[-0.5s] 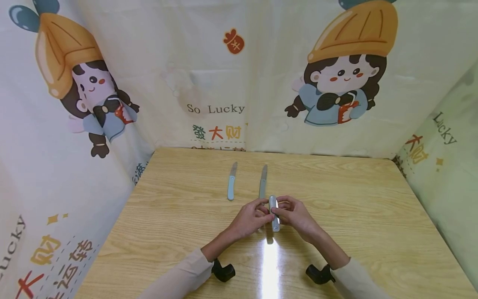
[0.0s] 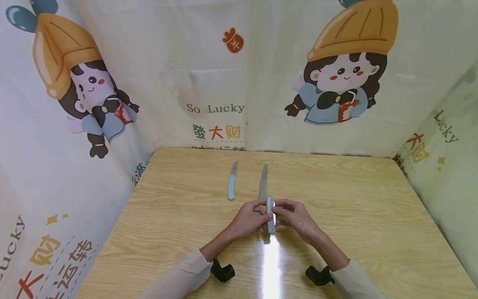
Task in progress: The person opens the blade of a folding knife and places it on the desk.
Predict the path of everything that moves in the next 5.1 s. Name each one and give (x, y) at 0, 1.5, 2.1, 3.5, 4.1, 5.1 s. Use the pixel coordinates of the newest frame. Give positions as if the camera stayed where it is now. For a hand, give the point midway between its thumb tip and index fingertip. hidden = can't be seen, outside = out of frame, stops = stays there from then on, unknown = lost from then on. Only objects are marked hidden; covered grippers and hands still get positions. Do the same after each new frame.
gray folding knife: (270, 215) (265, 216) (264, 217) (265, 220) (267, 230) (266, 228)
left hand: (273, 211) (265, 214) (264, 214) (259, 210) (262, 223) (262, 229)

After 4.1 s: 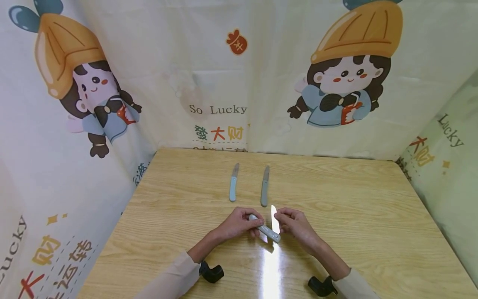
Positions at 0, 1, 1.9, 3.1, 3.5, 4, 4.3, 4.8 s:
gray folding knife: (269, 233) (268, 231) (264, 226) (259, 220) (261, 220) (261, 218) (265, 216) (277, 199)
right hand: (274, 218) (276, 217) (279, 215) (283, 214) (285, 214) (275, 214) (268, 215) (279, 198)

